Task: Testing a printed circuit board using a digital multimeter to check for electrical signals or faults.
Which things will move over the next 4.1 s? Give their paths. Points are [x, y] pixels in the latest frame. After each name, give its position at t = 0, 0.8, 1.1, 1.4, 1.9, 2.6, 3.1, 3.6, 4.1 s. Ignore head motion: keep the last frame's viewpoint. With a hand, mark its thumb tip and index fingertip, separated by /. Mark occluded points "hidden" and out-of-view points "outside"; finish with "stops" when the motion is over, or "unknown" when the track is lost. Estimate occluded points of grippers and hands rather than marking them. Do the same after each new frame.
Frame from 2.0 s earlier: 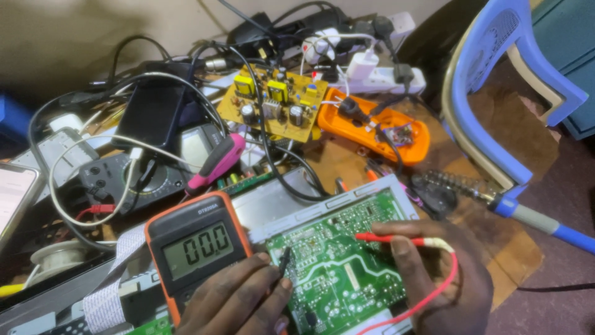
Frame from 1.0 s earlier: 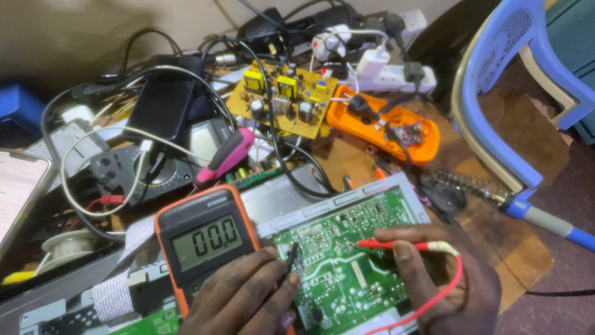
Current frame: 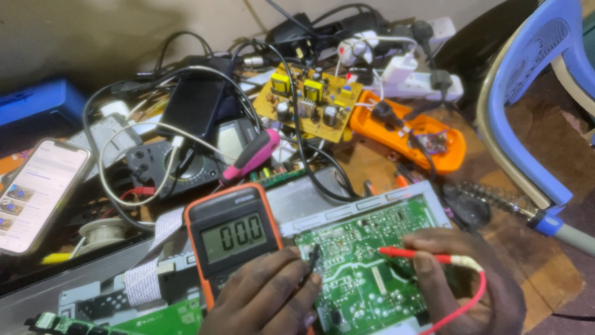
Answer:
red multimeter probe: [421, 256] [399, 262] [399, 262] [400, 264] [395, 263] [385, 264] [386, 264] [387, 263] [398, 263]
right hand: [420, 251]/[414, 245] [405, 267]/[395, 263] [406, 264]/[396, 258] [401, 263]/[395, 259] [396, 268]/[396, 253] [385, 277]/[381, 262] [389, 272]/[384, 258] [388, 276]/[382, 263] [403, 267]/[396, 259]

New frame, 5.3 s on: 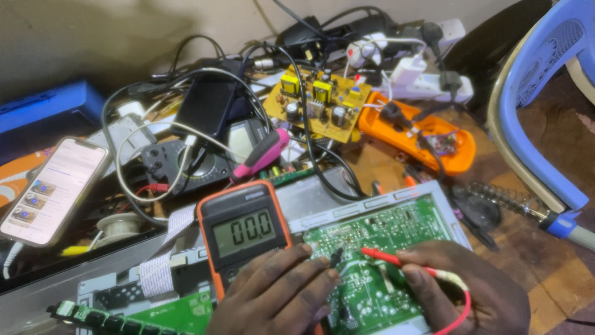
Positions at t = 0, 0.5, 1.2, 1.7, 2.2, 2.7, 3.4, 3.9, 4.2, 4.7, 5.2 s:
red multimeter probe: [402, 262] [401, 264] [399, 265] [401, 267] [404, 272] [403, 272] [406, 268] [392, 277] [389, 276] [390, 277] [434, 265]
black multimeter probe: [332, 263] [333, 262] [334, 262] [334, 262] [333, 266] [334, 264] [320, 264] [323, 263] [325, 265] stops
left hand: [332, 294]/[335, 273] [333, 296]/[335, 274] [332, 291]/[338, 276] [334, 293]/[337, 277] [326, 304]/[335, 277] [326, 305]/[335, 279] [319, 297]/[323, 274] [328, 300]/[327, 274] [329, 303]/[329, 278] [331, 304]/[330, 280] [326, 304]/[328, 278]
right hand: [407, 264]/[402, 257] [405, 264]/[397, 257] [404, 271]/[396, 261] [404, 271]/[398, 266] [396, 273]/[399, 269] [398, 275]/[402, 265] [411, 283]/[403, 268] [391, 289]/[382, 273] [390, 284]/[383, 278] [393, 285]/[382, 281] [440, 263]/[431, 260]

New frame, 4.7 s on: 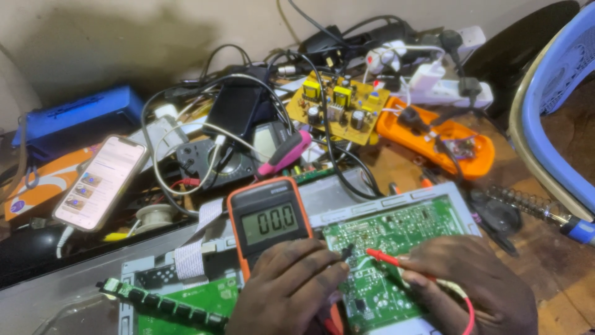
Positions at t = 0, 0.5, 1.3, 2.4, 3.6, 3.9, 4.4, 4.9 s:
red multimeter probe: [405, 266] [448, 257] [453, 259] [441, 261] [455, 257] stops
black multimeter probe: [345, 255] [345, 257] [364, 262] [368, 264] [374, 264] stops
left hand: [348, 292]/[348, 270] [344, 290]/[346, 266] [354, 299]/[361, 273] [362, 297]/[369, 271] [361, 290]/[371, 272] [365, 294]/[373, 274] stops
right hand: [408, 274]/[397, 270] [453, 255]/[445, 253] [458, 252]/[448, 251] [440, 255]/[434, 254] [456, 253]/[446, 254] stops

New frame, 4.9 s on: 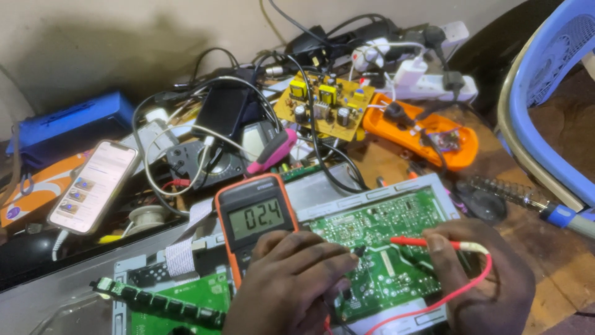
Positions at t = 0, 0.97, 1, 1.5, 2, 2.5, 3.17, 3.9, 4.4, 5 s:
red multimeter probe: [431, 244] [436, 243] [437, 244] [432, 242] [433, 242] [433, 241] [431, 241] [432, 240] [514, 254] outside
black multimeter probe: [357, 253] [359, 253] [358, 252] [355, 249] [355, 248] [355, 249] [355, 249] [355, 249] [351, 254] [347, 260]
left hand: [350, 278]/[358, 261] [349, 280]/[358, 261] [349, 279]/[358, 262] [347, 276]/[355, 257] [347, 276]/[356, 257] [348, 276]/[355, 257] [347, 276]/[355, 257] [344, 273]/[357, 256] [336, 279]/[350, 258] [334, 280]/[350, 259]
right hand: [435, 237]/[427, 239] [437, 238]/[429, 240] [439, 239]/[429, 241] [433, 238]/[426, 240] [433, 238]/[426, 240] [434, 238]/[427, 240] [433, 237]/[426, 238] [433, 237]/[425, 239] [536, 270]/[520, 254] outside

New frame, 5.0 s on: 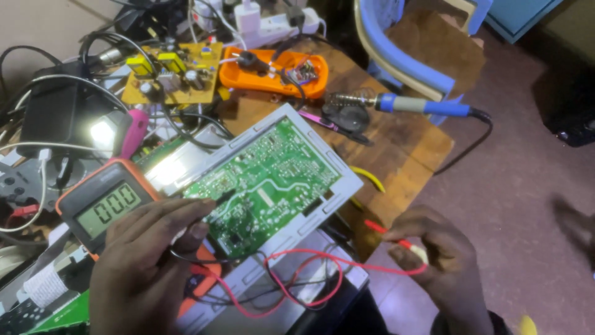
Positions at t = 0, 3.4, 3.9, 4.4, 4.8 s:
red multimeter probe: [393, 238] hidden hidden hidden [376, 244]
black multimeter probe: [210, 208] [187, 216] [189, 212] [183, 222] [180, 217]
left hand: [202, 230]/[213, 207] [190, 224]/[202, 205] [189, 232]/[201, 203] [180, 253]/[193, 221] [183, 226]/[198, 209]

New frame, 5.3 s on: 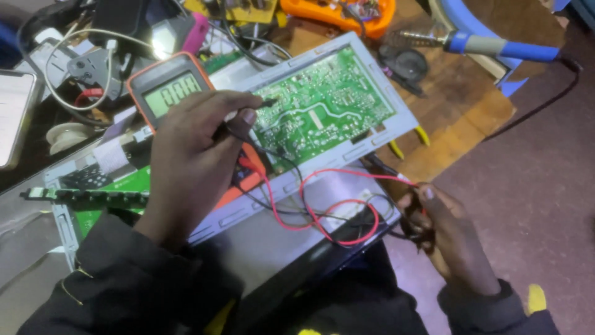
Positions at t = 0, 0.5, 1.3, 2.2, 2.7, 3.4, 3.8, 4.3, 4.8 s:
red multimeter probe: [418, 200] [436, 209] [436, 174] [402, 156] [403, 171] [405, 173] [422, 173] [463, 177] [343, 140]
black multimeter probe: [244, 114] [247, 111] [253, 104] [250, 106] [249, 107] [249, 108] [249, 107] [249, 107] [228, 98]
black power cord with plug: [390, 179] [394, 178] [410, 172] [384, 169] [383, 175] [383, 172] [389, 186] [393, 176] hidden
left hand: [250, 111]/[262, 103] [251, 113]/[264, 105] [249, 113]/[261, 103] [251, 113]/[266, 105] [253, 113]/[266, 104] [252, 112]/[267, 104] [252, 114]/[266, 102] [251, 109]/[267, 102] [227, 105]/[241, 92]
right hand: [425, 187]/[402, 204] [401, 219]/[398, 216] [444, 167]/[422, 186] [370, 151]/[364, 155] [371, 162]/[375, 178] [366, 168]/[374, 168] [395, 158]/[386, 169] [544, 135]/[454, 156] [325, 138]/[330, 140]

